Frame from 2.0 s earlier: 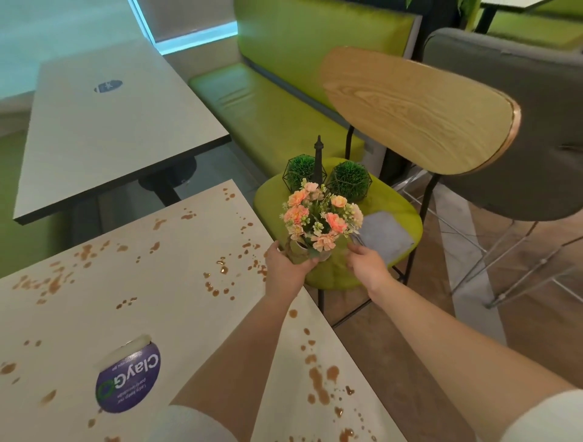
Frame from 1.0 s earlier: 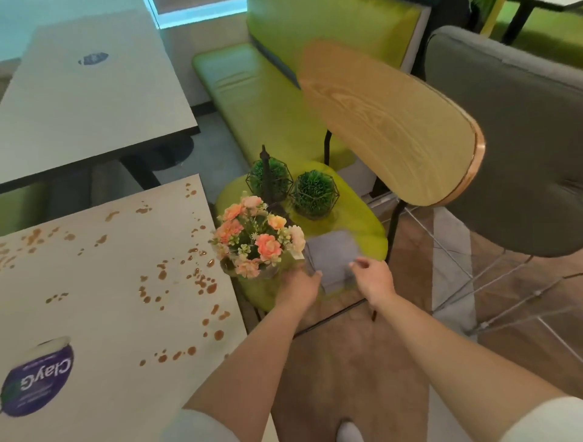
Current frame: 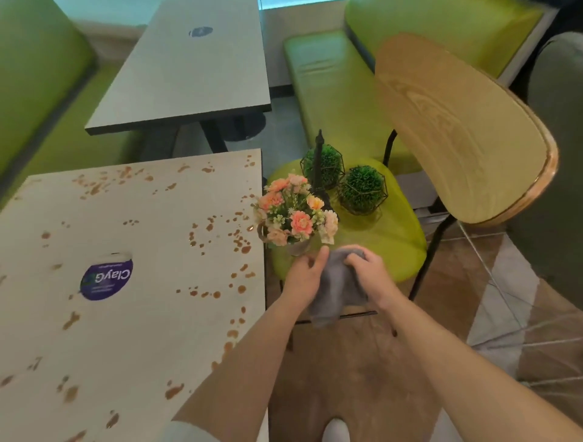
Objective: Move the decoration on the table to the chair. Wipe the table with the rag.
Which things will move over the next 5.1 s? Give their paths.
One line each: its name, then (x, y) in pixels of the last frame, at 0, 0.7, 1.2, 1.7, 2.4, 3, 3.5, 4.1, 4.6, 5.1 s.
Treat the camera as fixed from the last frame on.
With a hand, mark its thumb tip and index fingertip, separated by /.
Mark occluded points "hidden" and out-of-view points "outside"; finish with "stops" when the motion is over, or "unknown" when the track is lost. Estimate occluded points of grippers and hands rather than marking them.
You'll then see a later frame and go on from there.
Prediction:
gray folded rag: (337, 283) (247, 346) (252, 323) (250, 321) (253, 322) (226, 353) (204, 340) (178, 383) (215, 354) (223, 362)
left hand: (328, 246)/(326, 263) (219, 330)/(219, 319) (191, 332)/(160, 317) (191, 331)/(161, 315) (189, 330)/(161, 315) outside outside outside outside outside
right hand: (348, 262)/(336, 256) (255, 324)/(255, 305) (247, 331)/(247, 313) (236, 329)/(234, 312) (242, 336)/(235, 317) (213, 374)/(198, 355) (188, 363)/(177, 343) (164, 420)/(149, 395) (201, 382)/(186, 362) (204, 393)/(192, 366)

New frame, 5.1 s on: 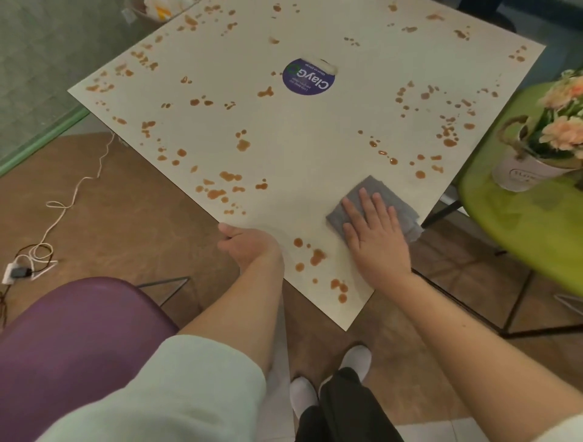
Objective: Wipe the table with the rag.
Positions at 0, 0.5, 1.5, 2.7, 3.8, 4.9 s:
gray folded rag: (373, 215) (343, 262) (343, 211) (333, 194) (286, 174) (298, 184)
right hand: (348, 222)/(347, 196) (318, 277)/(317, 243) (326, 230)/(310, 207) (309, 211)/(307, 182) (268, 189)/(258, 172) (276, 177)/(284, 166)

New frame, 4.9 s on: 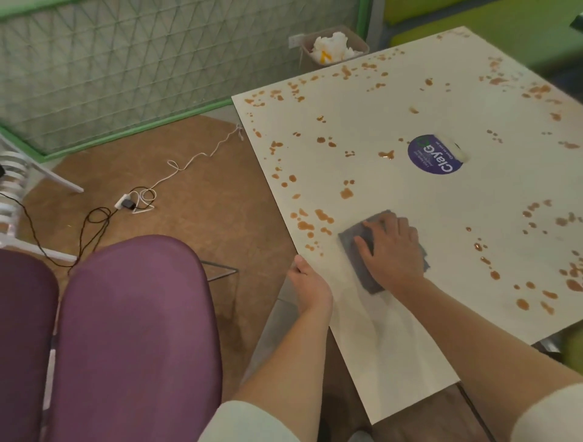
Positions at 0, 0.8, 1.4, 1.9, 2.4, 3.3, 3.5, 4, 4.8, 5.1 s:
gray folded rag: (381, 251) (346, 226) (336, 230) (357, 209) (359, 190) (335, 194) (325, 213) (341, 197) (326, 214) (325, 211)
left hand: (295, 258)/(301, 264) (280, 203)/(281, 215) (277, 205)/(277, 214) (277, 207)/(277, 216) (275, 206)/(277, 214) (277, 207)/(281, 211) stops
right hand: (363, 235)/(374, 227) (322, 222)/(330, 218) (309, 231)/(318, 224) (332, 212)/(333, 203) (337, 192)/(333, 176) (313, 190)/(312, 185) (300, 219)/(298, 206) (316, 192)/(319, 179) (300, 211)/(305, 193) (298, 209)/(304, 192)

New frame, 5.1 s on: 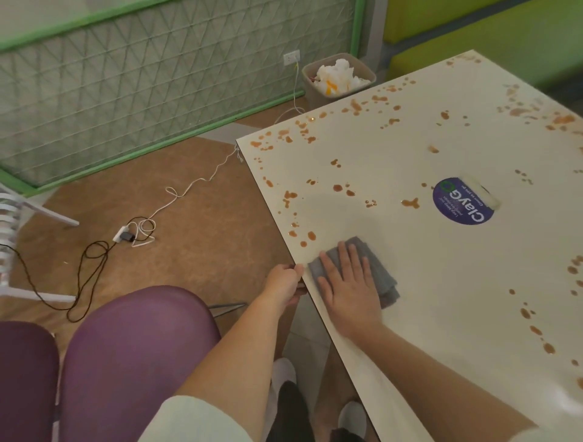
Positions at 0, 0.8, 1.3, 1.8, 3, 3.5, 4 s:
gray folded rag: (353, 275) (324, 243) (318, 243) (328, 238) (316, 230) (315, 213) (323, 192)
left hand: (300, 266)/(301, 270) (279, 224)/(279, 222) (279, 224)/(277, 219) (279, 223)/(277, 220) (279, 224)/(277, 221) (270, 197)/(272, 203) (270, 203)/(268, 203)
right hand: (325, 276)/(328, 252) (298, 237)/(308, 220) (290, 242)/(297, 221) (313, 221)/(319, 211) (291, 226)/(294, 218) (291, 209)/(293, 198) (301, 187)/(307, 171)

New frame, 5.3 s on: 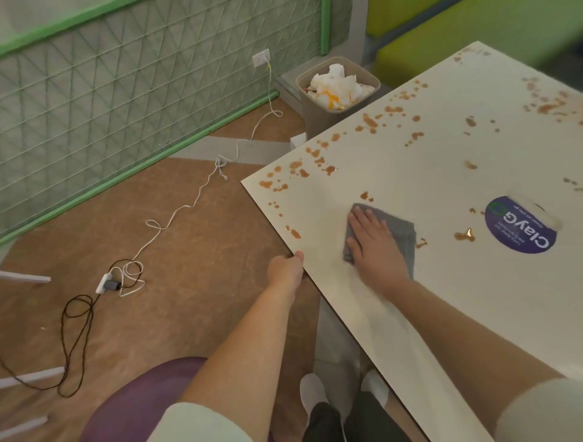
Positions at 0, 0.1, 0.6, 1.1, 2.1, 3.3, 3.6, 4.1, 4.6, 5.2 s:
gray folded rag: (380, 242) (359, 263) (365, 274) (352, 244) (359, 218) (309, 201) (304, 199) (300, 192) (315, 172) (275, 193)
left hand: (299, 254)/(301, 262) (301, 254)/(301, 262) (298, 258)/(293, 260) (300, 253)/(297, 256) (275, 228)/(287, 248) (254, 186)/(250, 181) (254, 187)/(251, 182) (254, 187)/(250, 181) (251, 182)/(251, 179) (241, 182)/(249, 181)
right hand: (352, 236)/(353, 212) (330, 264)/(327, 239) (338, 282)/(325, 259) (327, 248)/(314, 229) (331, 221)/(327, 204) (290, 201)/(286, 184) (282, 199)/(282, 180) (280, 196)/(273, 184) (294, 168)/(291, 156) (253, 193)/(249, 177)

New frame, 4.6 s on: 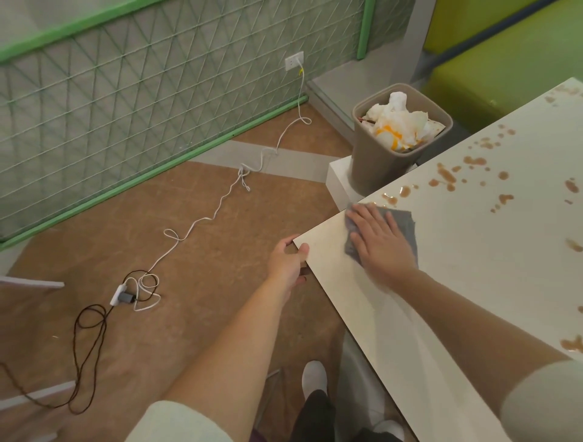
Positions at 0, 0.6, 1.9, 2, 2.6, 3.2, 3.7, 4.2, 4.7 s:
gray folded rag: (382, 237) (334, 262) (373, 259) (367, 263) (444, 217) (407, 212) (445, 233) (462, 246) (499, 269)
left hand: (305, 243)/(304, 237) (291, 240)/(300, 237) (289, 240)/(311, 231) (294, 229)/(313, 229) (366, 193)/(364, 211) (374, 191)/(369, 206) (387, 176)/(374, 196) (391, 175)/(376, 193) (390, 174)/(374, 191)
right hand: (358, 232)/(352, 211) (309, 260)/(302, 236) (347, 255)/(345, 232) (340, 265)/(333, 241) (426, 201)/(433, 188) (384, 199)/(389, 183) (423, 214)/(435, 201) (438, 227)/(453, 211) (478, 247)/(492, 230)

